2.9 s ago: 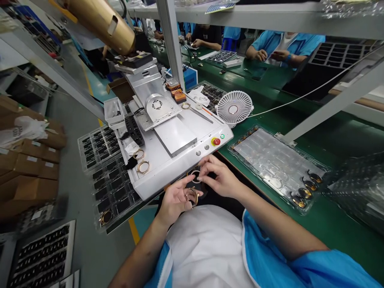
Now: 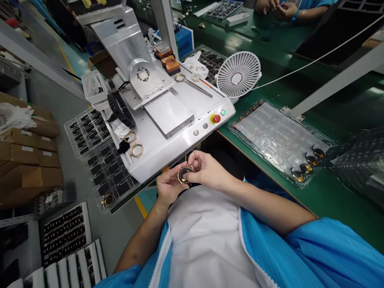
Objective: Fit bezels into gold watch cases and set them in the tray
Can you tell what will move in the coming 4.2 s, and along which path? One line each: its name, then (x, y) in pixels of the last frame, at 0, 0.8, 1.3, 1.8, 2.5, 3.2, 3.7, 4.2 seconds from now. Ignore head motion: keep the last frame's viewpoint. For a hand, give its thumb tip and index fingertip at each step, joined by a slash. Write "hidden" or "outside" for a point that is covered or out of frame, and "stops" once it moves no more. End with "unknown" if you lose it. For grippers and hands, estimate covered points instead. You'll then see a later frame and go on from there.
gold watch case: (185, 176) (183, 174) (185, 174) (181, 167) (185, 166) outside stops
thin black bezel ring: (186, 175) (185, 172) (186, 172) (180, 168) (181, 167) hidden hidden hidden
left hand: (188, 186)/(179, 166) (188, 183)/(178, 166) (189, 180)/(180, 165) (184, 176)/(176, 160) (189, 173)/(176, 155) (205, 176)/(201, 159) (181, 179)/(181, 172) (119, 202)/(113, 198)
right hand: (183, 177)/(190, 165) (179, 176)/(189, 163) (175, 175)/(192, 172) (190, 112)/(195, 114) (178, 168)/(189, 167) (263, 161)/(268, 167) unknown

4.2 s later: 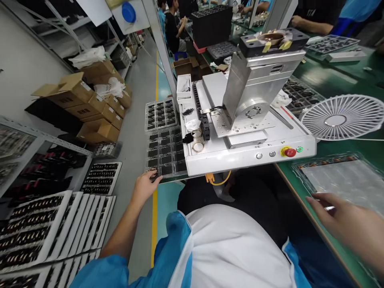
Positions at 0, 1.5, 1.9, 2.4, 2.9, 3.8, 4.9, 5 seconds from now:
gold watch case: (273, 38) (308, 6) (318, 150) (285, 169) (257, 186) (244, 186) (255, 204) (252, 201)
gold watch case: (152, 174) (275, 28) (275, 32) (277, 18) stops
thin black bezel ring: outside outside outside outside outside hidden (255, 173) (255, 175)
left hand: (160, 177)/(156, 171) (269, 38)/(264, 49) (276, 75)/(271, 49) (233, 157)/(235, 143) (259, 191)/(254, 177) (250, 190)/(247, 178) (257, 216)/(258, 173) (256, 215)/(257, 173)

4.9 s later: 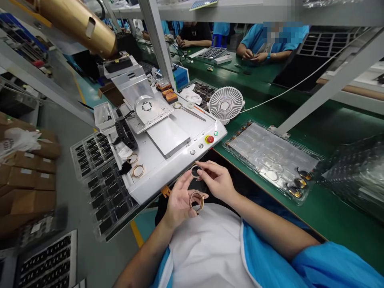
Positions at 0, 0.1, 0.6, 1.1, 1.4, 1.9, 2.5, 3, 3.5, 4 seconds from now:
gold watch case: (196, 202) (194, 199) (188, 194) (179, 198) (200, 199) (197, 200) (183, 191) stops
thin black bezel ring: (196, 170) (197, 171) (191, 172) (179, 173) (189, 166) (193, 172) (193, 180) (185, 192) stops
left hand: (194, 214)/(191, 173) (194, 214)/(190, 173) (188, 203)/(188, 174) (182, 209)/(175, 174) (205, 209)/(188, 174) (203, 213)/(192, 186) (187, 201)/(178, 180) (190, 204)/(179, 183) stops
right hand: (198, 172)/(193, 165) (198, 171)/(193, 166) (194, 169)/(198, 171) (188, 138)/(195, 135) (186, 172)/(186, 169) (188, 174)/(191, 174) (190, 181)/(196, 182) (183, 195)/(190, 182) (183, 193)/(190, 182) (179, 196)/(190, 189)

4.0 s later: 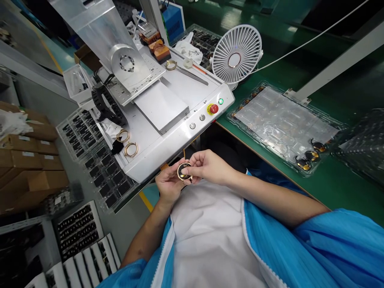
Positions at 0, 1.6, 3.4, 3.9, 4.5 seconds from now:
gold watch case: (185, 171) (181, 160) hidden hidden hidden
thin black bezel ring: (185, 170) (176, 162) hidden hidden hidden
clear plastic compartment tray: (107, 175) (107, 175) (91, 182) (70, 133) (68, 129)
left hand: (192, 183)/(177, 164) (187, 168)/(167, 150) (114, 197)/(100, 181) (98, 145)/(91, 138) (119, 146)/(117, 144)
right hand: (176, 176)/(190, 168) (179, 164)/(186, 162) (240, 142)/(243, 145) unknown

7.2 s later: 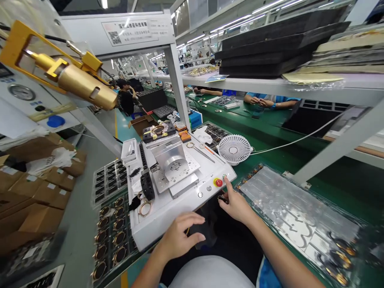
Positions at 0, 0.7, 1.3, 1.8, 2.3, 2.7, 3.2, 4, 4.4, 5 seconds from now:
gold watch case: hidden (211, 228) (211, 238) (205, 254) (205, 261) (198, 251) (192, 244) (210, 251) (206, 248) (198, 237)
thin black bezel ring: hidden (358, 248) (348, 238) (233, 236) (208, 222) (202, 227) (193, 224) (198, 212) (197, 218) (202, 226)
left hand: (204, 242)/(205, 228) (212, 233)/(211, 216) (210, 241)/(211, 228) (198, 261)/(220, 234) (200, 277)/(206, 219) (194, 262)/(201, 218) (187, 248)/(198, 221) (213, 265)/(206, 222) (213, 265)/(205, 227) (201, 253)/(195, 222)
right hand: (221, 200)/(223, 178) (208, 248)/(212, 210) (337, 238)/(343, 237) (228, 239)/(229, 244) (212, 219)/(209, 216) (209, 223)/(210, 229) (206, 203)/(209, 208) (200, 213)/(200, 209) (198, 217)/(203, 218) (203, 223)/(210, 225)

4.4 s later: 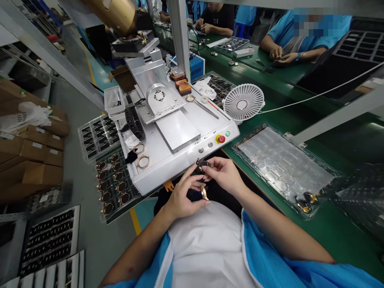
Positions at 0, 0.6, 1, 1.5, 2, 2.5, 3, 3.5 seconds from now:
gold watch case: (204, 192) (197, 184) (196, 185) (197, 186) (198, 187) (186, 175) (189, 178) (191, 177)
thin black bezel ring: (203, 166) (209, 172) (200, 183) (205, 184) (206, 184) (191, 176) (188, 180) (189, 178)
left hand: (209, 203)/(204, 176) (200, 195)/(195, 172) (198, 197)/(191, 175) (200, 198)/(191, 176) (200, 197)/(192, 177) (188, 182)/(184, 167) (195, 186)/(179, 163) (196, 186)/(183, 164)
right hand: (199, 168)/(203, 169) (204, 173)/(209, 175) (194, 188)/(204, 179) (196, 188)/(204, 177) (192, 190)/(203, 186) (190, 150)/(202, 149) (193, 148)/(204, 153) (190, 177)/(199, 179)

